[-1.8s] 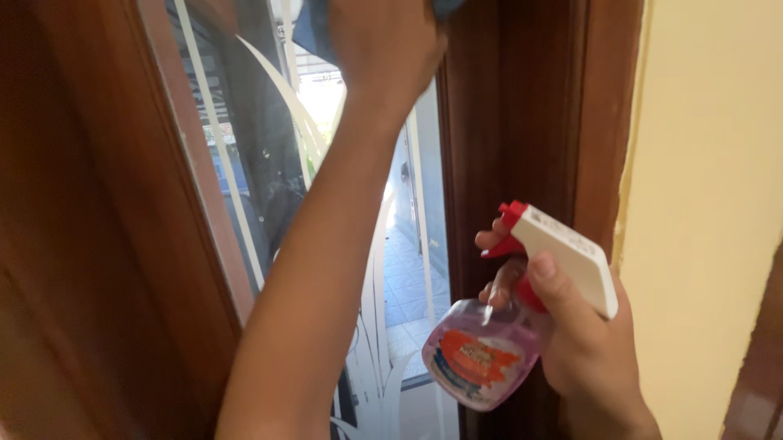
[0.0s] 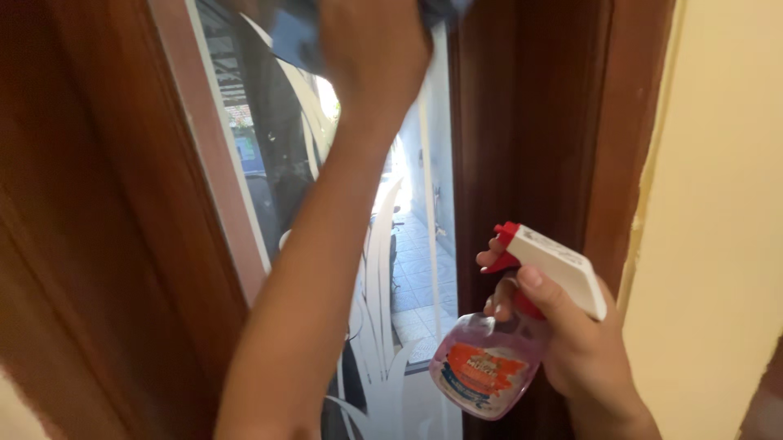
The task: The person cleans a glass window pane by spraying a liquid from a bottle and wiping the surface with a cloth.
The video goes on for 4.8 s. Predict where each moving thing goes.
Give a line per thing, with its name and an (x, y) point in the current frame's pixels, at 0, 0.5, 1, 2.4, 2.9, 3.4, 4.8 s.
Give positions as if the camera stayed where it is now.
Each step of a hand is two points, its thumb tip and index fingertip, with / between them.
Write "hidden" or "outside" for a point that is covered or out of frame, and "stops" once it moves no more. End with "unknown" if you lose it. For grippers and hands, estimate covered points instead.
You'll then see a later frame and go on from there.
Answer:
blue cleaning cloth: (355, 15) (365, 167) (303, 48) (225, 79) (385, 232) (354, 61) (283, 232)
spray bottle with pink liquid and white-red trigger: (511, 323) (507, 337) (508, 333) (472, 374) (487, 366) (488, 361) (463, 402)
left hand: (407, 29)/(417, 1) (355, 192)/(388, 143) (363, 72)/(374, 28) (258, 70)/(245, 30) (383, 236)/(407, 195) (355, 61)/(373, 44) (284, 231)/(295, 194)
right hand: (531, 272)/(507, 239) (543, 275)/(515, 243) (532, 284)/(503, 249) (492, 320)/(465, 293) (513, 317)/(485, 286) (513, 320)/(488, 289) (481, 356)/(457, 330)

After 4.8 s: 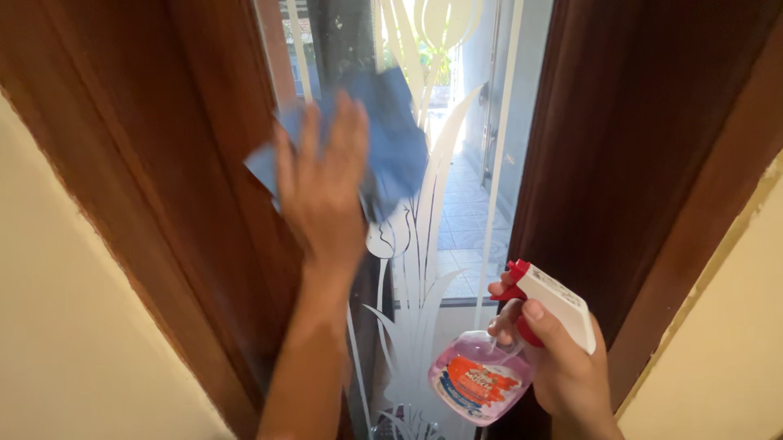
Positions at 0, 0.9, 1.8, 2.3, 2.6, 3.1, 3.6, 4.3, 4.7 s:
blue cleaning cloth: (345, 147) (308, 133) (308, 130) (432, 295) (421, 150) (439, 298) (442, 139) (332, 168) (452, 275)
spray bottle with pink liquid and white-red trigger: (507, 343) (483, 350) (486, 352) (491, 372) (490, 384) (497, 381) (452, 367) (469, 404) (469, 410)
left hand: (346, 145)/(362, 104) (358, 150)/(322, 94) (328, 146)/(327, 100) (440, 290)/(453, 272) (418, 146)/(436, 115) (456, 291)/(469, 275) (444, 128)/(466, 108) (371, 181)/(357, 143) (457, 278)/(476, 263)
right hand: (535, 304)/(510, 275) (503, 312)/(483, 287) (509, 323)/(494, 296) (514, 350)/(497, 322) (509, 361)/(492, 336) (514, 358)/(498, 331) (452, 356)/(431, 338) (472, 390)/(451, 373) (477, 403)/(451, 391)

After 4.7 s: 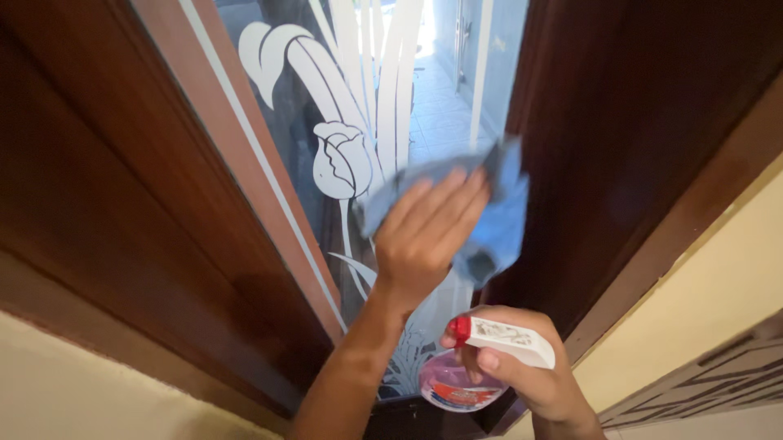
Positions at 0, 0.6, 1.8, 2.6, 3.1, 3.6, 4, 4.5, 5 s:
blue cleaning cloth: (450, 208) (409, 192) (408, 310) (477, 143) (463, 106) (501, 74) (418, 230) (321, 206) (342, 314)
spray bottle with pink liquid and white-red trigger: (475, 362) (471, 359) (467, 368) (497, 389) (589, 385) (546, 377) (482, 369) (429, 346) (419, 344)
left hand: (457, 211)/(480, 191) (418, 193)/(432, 167) (420, 309)/(430, 298) (479, 173)/(488, 150) (467, 148)/(511, 84) (519, 111)/(555, 65) (435, 236)/(448, 215) (340, 233)/(349, 202) (353, 325)/(356, 309)
right hand: (485, 356)/(453, 340) (486, 353)/(459, 335) (477, 364)/(453, 345) (496, 399)/(472, 378) (603, 403)/(548, 397) (553, 377)/(509, 366) (487, 361)/(460, 349) (427, 338)/(409, 321) (418, 328)/(402, 314)

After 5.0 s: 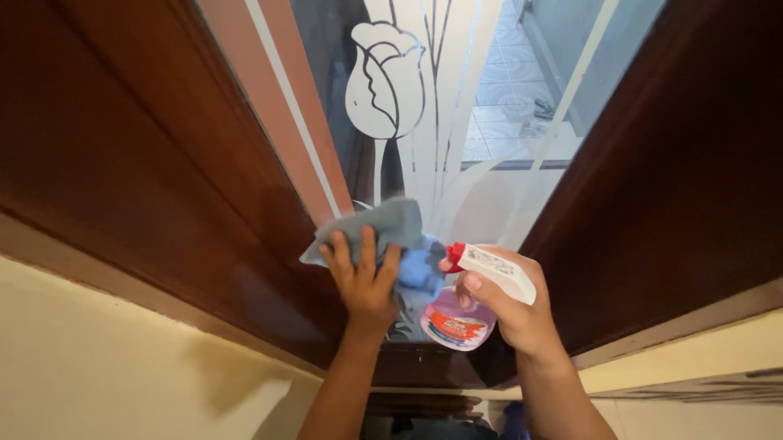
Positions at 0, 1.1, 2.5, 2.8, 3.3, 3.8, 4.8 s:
blue cleaning cloth: (379, 247) (366, 202) (463, 269) (505, 173) (472, 279) (531, 191) (454, 269)
spray bottle with pink liquid and white-red trigger: (469, 295) (499, 300) (518, 325) (525, 327) (535, 331) (537, 333) (518, 328)
left hand: (390, 261)/(395, 243) (396, 226)/(382, 196) (472, 272)/(476, 266) (515, 183)/(520, 176) (479, 285)/(485, 280) (534, 205)/(540, 202) (468, 269)/(466, 267)
right hand: (471, 278)/(452, 259) (504, 292)/(487, 270) (530, 326)/(514, 301) (543, 328)/(529, 303) (547, 331)/(534, 306) (552, 336)/(538, 308) (523, 327)/(509, 306)

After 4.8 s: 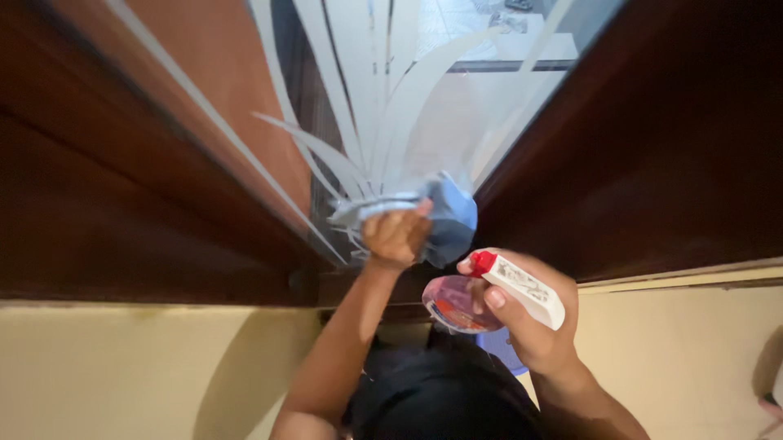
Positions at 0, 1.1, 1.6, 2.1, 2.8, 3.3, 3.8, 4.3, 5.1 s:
blue cleaning cloth: (414, 218) (367, 250) (405, 253) (407, 241) (399, 197) (409, 257) (375, 269) (380, 273) (368, 235)
spray bottle with pink liquid and white-red trigger: (485, 293) (508, 308) (500, 303) (493, 302) (487, 293) (486, 291) (486, 296) (443, 293) (413, 284)
left hand: (430, 217)/(427, 215) (356, 244)/(358, 246) (399, 247)/(397, 250) (403, 233)/(402, 224) (399, 208)/(394, 190) (411, 267)/(414, 255) (382, 288)/(384, 266) (375, 276)/(381, 252) (350, 245)/(292, 225)
right hand: (491, 294)/(476, 266) (501, 303)/(483, 278) (494, 295)/(479, 272) (487, 294)/(474, 271) (486, 285)/(474, 261) (488, 286)/(480, 261) (488, 288)/(481, 268) (431, 281)/(422, 264) (413, 281)/(403, 257)

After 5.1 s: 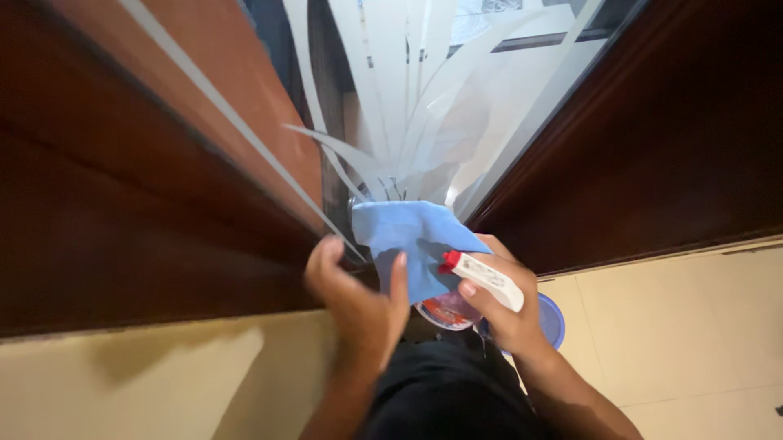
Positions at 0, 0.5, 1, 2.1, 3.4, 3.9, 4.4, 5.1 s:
blue cleaning cloth: (414, 244) (403, 233) (413, 236) (438, 251) (525, 241) (570, 141) (613, 245) (505, 210)
spray bottle with pink liquid and white-red trigger: (465, 291) (448, 302) (399, 310) (413, 318) (382, 310) (386, 274) (382, 266) (381, 262)
left hand: (395, 255)/(337, 241) (465, 337)/(439, 279) (425, 309)/(405, 280) (422, 331)/(440, 295) (397, 312)/(412, 272) (404, 270)/(416, 230) (400, 263)/(412, 226) (398, 261)/(414, 225)
right hand: (466, 288)/(451, 264) (434, 306)/(435, 261) (454, 305)/(483, 256) (486, 229)/(451, 211) (557, 279)/(563, 222) (513, 151)/(535, 146) (548, 229)/(583, 207) (477, 228)/(480, 198)

